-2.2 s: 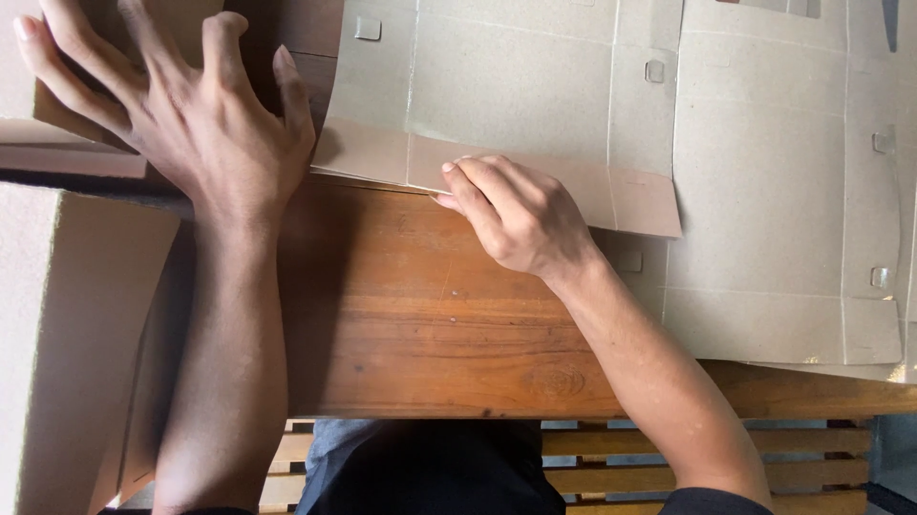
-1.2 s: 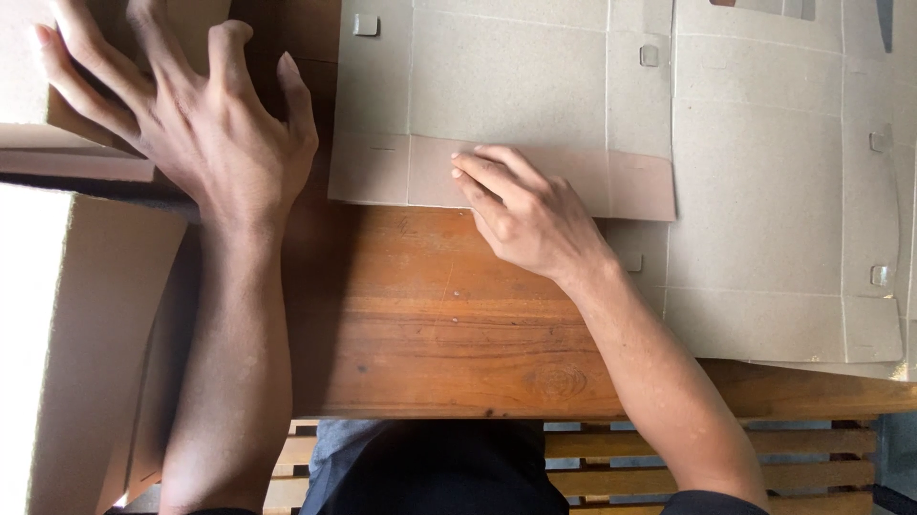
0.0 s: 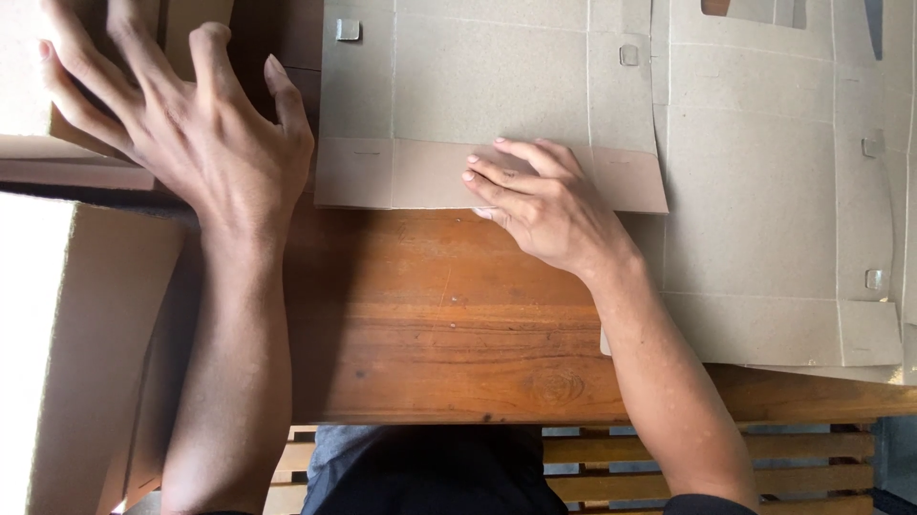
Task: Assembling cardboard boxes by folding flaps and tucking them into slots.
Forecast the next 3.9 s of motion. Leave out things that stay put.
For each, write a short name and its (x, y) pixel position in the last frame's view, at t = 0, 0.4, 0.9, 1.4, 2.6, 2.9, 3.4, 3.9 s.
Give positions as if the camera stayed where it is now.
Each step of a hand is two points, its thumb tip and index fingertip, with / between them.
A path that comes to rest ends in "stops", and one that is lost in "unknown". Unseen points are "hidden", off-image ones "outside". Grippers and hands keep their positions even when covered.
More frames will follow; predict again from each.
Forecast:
flat cardboard box blank with window: (490, 46) (488, 42) (488, 38) (491, 37) (486, 30) (486, 29) (484, 24) (465, 17)
right hand: (483, 211)/(466, 176) (505, 179)/(485, 161) (482, 179)/(503, 122) (528, 202)/(518, 170) (549, 213)/(586, 102) (568, 214)/(604, 99) (565, 216)/(589, 127) (530, 213)/(522, 182)

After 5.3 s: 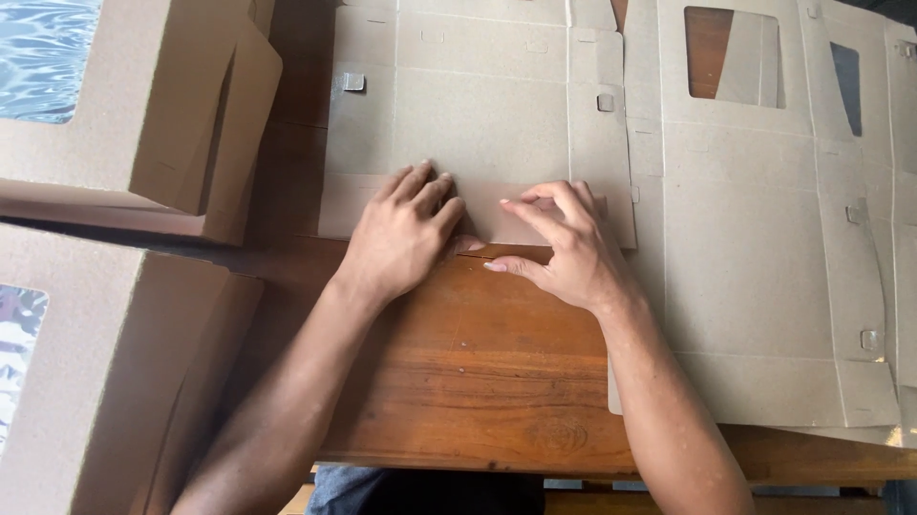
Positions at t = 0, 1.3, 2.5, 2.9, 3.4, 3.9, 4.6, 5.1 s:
flat cardboard box blank with window: (481, 86) (476, 85) (481, 76) (486, 73) (495, 71) (504, 66) (498, 57) (489, 80)
left hand: (472, 244)/(462, 205) (478, 220)/(486, 206) (433, 193)/(444, 173) (411, 181)/(417, 153) (381, 181)/(384, 146) (359, 147)/(329, 116) (393, 160)/(423, 196) (450, 192)/(470, 238)
right hand: (490, 264)/(505, 206) (519, 225)/(513, 201) (570, 217)/(566, 191) (609, 204)/(600, 180) (629, 211)/(615, 181) (637, 195)/(635, 166) (570, 222)/(584, 167) (522, 224)/(510, 197)

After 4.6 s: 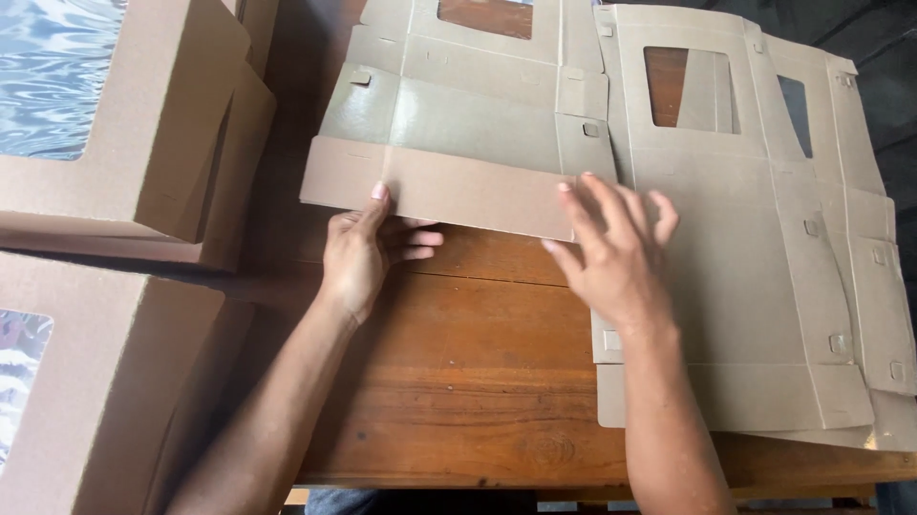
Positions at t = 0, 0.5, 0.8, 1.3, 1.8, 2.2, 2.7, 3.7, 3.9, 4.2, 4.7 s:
flat cardboard box blank with window: (477, 94) (470, 115) (475, 114) (468, 113) (463, 112) (462, 115) (462, 113) (469, 117) stops
left hand: (383, 188)/(412, 220) (437, 216)/(457, 258) (443, 223)/(453, 270) (453, 231)/(459, 271) (465, 234)/(467, 276) (480, 244)/(479, 282) (432, 215)/(454, 282) (374, 196)/(427, 259) (372, 200)/(428, 255) (358, 193)/(418, 250) (317, 185)/(388, 241)
right hand: (550, 242)/(559, 191) (506, 244)/(493, 220) (499, 243)/(491, 214) (497, 244)/(489, 213) (487, 247)/(481, 217) (488, 245)/(476, 222) (501, 246)/(489, 218) (512, 243)/(502, 217) (510, 243)/(499, 217) (514, 241)/(503, 216) (499, 269)/(530, 188)

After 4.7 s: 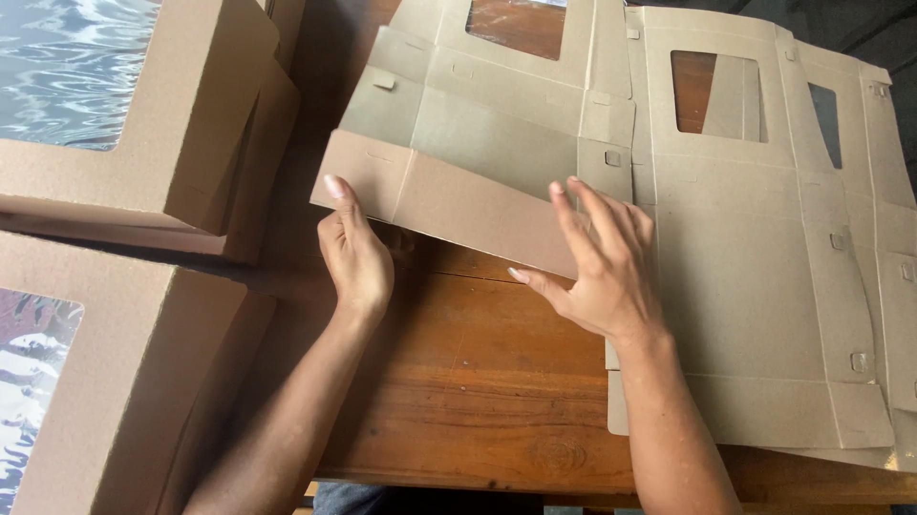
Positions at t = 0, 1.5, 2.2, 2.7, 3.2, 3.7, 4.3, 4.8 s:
flat cardboard box blank with window: (499, 112) (470, 111) (463, 107) (465, 106) (465, 111) (474, 117) stops
left hand: (339, 180)/(406, 238) (489, 236)/(485, 271) (505, 244)/(499, 273) (516, 265)/(512, 293) (520, 257)/(517, 297) (465, 219)/(477, 285) (434, 206)/(472, 271) (379, 200)/(437, 253)
right hand: (517, 270)/(551, 189) (508, 260)/(524, 215) (513, 261)/(518, 215) (514, 266)/(519, 213) (527, 268)/(520, 215) (556, 269)/(541, 218) (559, 265)/(546, 218) (569, 265)/(554, 217)

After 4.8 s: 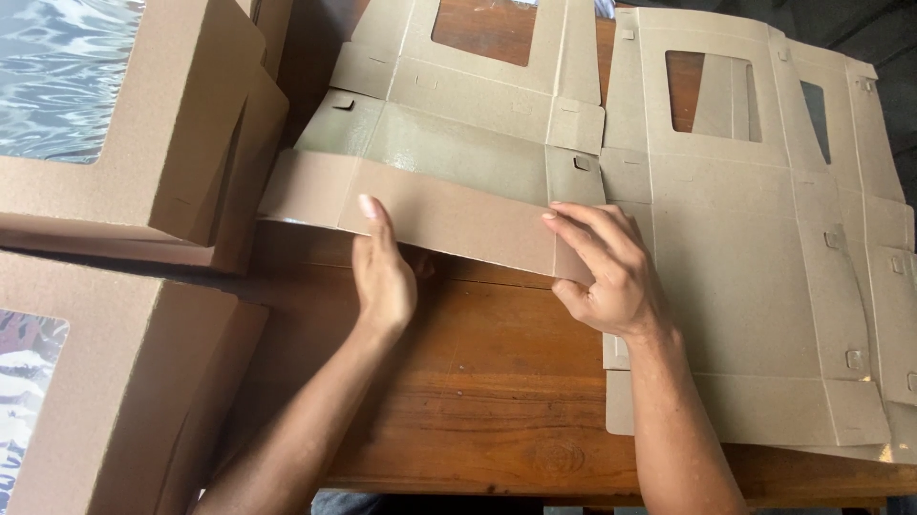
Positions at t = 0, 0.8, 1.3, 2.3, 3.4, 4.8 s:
flat cardboard box blank with window: (464, 123) (471, 126) (472, 122) (490, 109) (509, 128) (498, 136)
left hand: (370, 206)/(430, 258) (293, 220)/(320, 196) (274, 164)/(305, 196) (391, 197)/(359, 192) (410, 201)/(386, 220) (465, 239)/(475, 274)
right hand: (562, 267)/(545, 220) (578, 266)/(562, 218) (551, 280)/(554, 216) (494, 305)/(513, 258) (536, 256)/(546, 228) (515, 261)/(507, 231)

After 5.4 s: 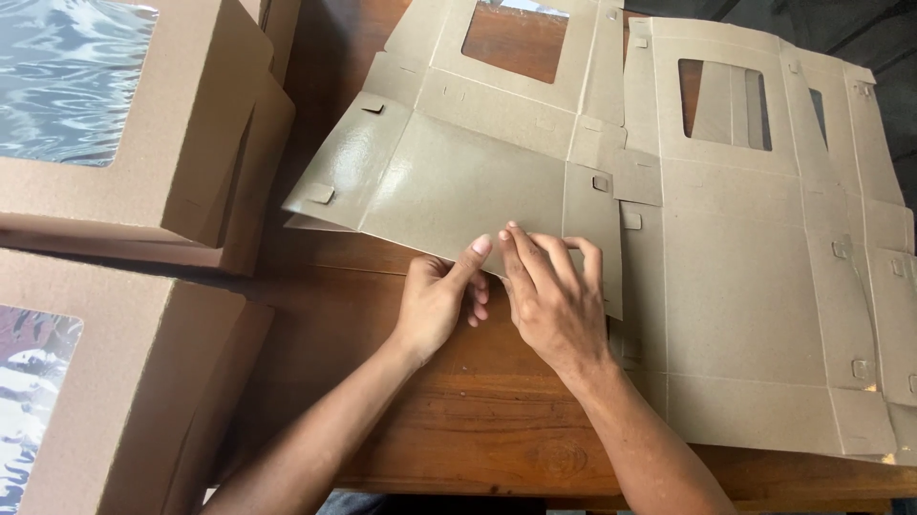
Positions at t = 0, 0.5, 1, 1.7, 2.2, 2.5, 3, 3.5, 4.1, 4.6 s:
left hand: (484, 242)/(483, 289) (481, 246)/(486, 287) (427, 211)/(447, 271) (387, 189)/(426, 243) (355, 195)/(391, 221) (425, 198)/(425, 221) (430, 239)/(428, 247) (437, 226)/(450, 249) (421, 202)/(411, 200) (422, 215)/(433, 234)
right hand: (509, 267)/(505, 238) (513, 271)/(509, 233) (515, 274)/(509, 238) (525, 268)/(521, 233) (519, 261)/(532, 223) (518, 262)/(507, 235) (510, 264)/(499, 230) (494, 262)/(478, 227) (492, 265)/(477, 231) (501, 266)/(490, 223)

